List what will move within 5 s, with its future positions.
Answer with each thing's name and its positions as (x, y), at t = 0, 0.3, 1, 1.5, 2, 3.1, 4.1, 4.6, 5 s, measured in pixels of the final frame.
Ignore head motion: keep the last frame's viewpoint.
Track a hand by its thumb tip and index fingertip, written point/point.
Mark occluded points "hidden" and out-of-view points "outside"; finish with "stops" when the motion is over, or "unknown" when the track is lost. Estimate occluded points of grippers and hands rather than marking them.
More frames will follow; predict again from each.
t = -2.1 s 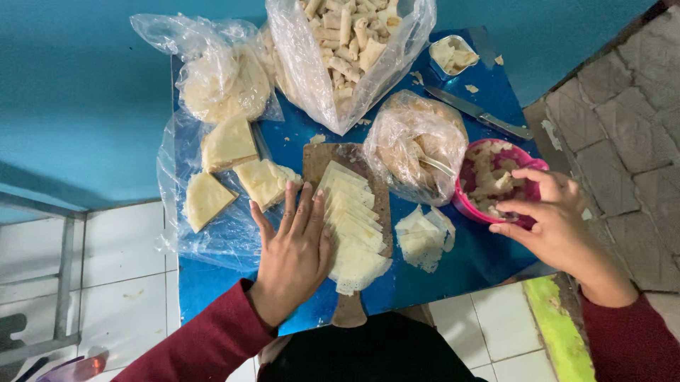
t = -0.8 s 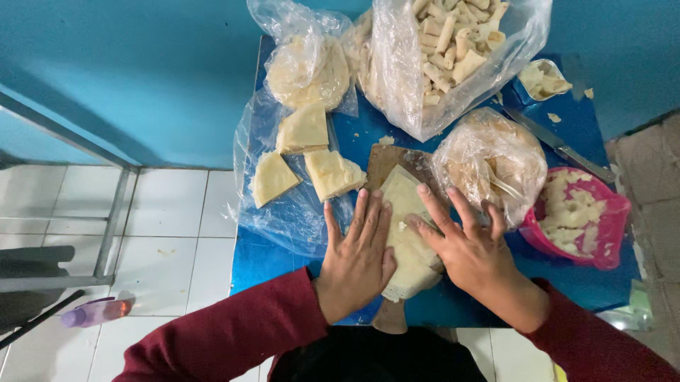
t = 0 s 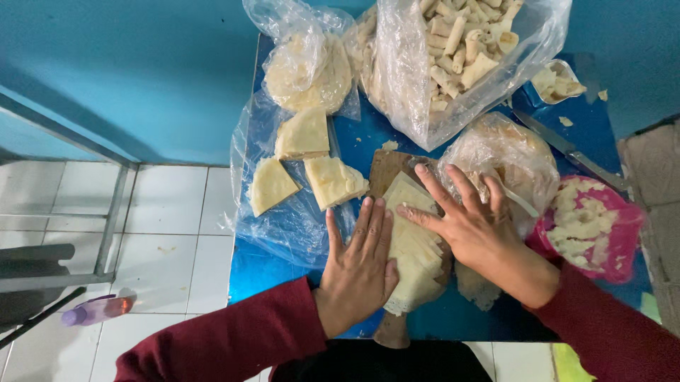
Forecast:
right hand: (448, 217)/(403, 207) (451, 194)/(414, 175) (450, 205)/(404, 192) (445, 189)/(410, 168) (464, 205)/(428, 181) (466, 217)/(429, 191) (456, 200)/(436, 175) (461, 227)/(427, 206) (471, 276)/(427, 263)

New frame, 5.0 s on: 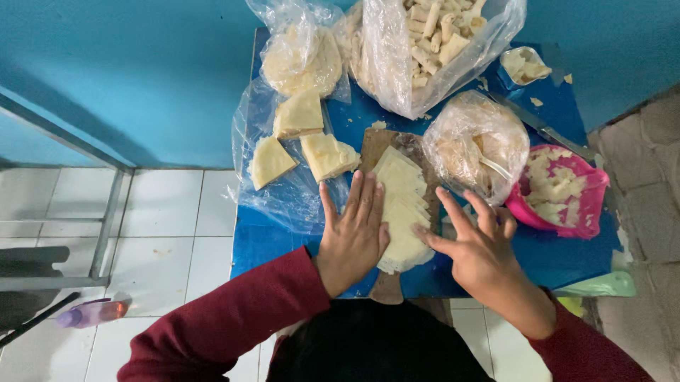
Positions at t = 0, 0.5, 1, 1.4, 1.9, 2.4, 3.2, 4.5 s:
white plastic spoon: (494, 167) (494, 167) (494, 167) (490, 162) (495, 146) (501, 130) (497, 134) (426, 236)
left hand: (385, 227)/(376, 184) (379, 232)/(366, 195) (380, 234)/(366, 198) (383, 232)/(367, 197) (454, 153)/(428, 139) (483, 117)/(456, 113) (427, 187)/(444, 153) (382, 250)/(370, 239)
right hand: (458, 243)/(417, 233) (434, 228)/(391, 221) (432, 221)/(405, 193) (493, 168)/(496, 162) (483, 129)/(485, 121) (492, 140)/(492, 127) (518, 129)/(511, 125) (461, 241)/(451, 233)

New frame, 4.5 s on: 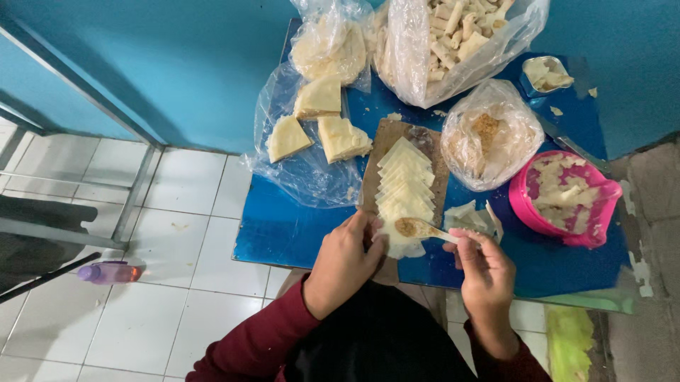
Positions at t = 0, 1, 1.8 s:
white plastic spoon: (428, 229) (492, 186) (493, 162)
left hand: (383, 236)/(373, 225) (388, 242)/(386, 215) (384, 246)/(383, 218)
right hand: (463, 240)/(454, 231) (521, 210)/(519, 196) (417, 266)/(423, 255)

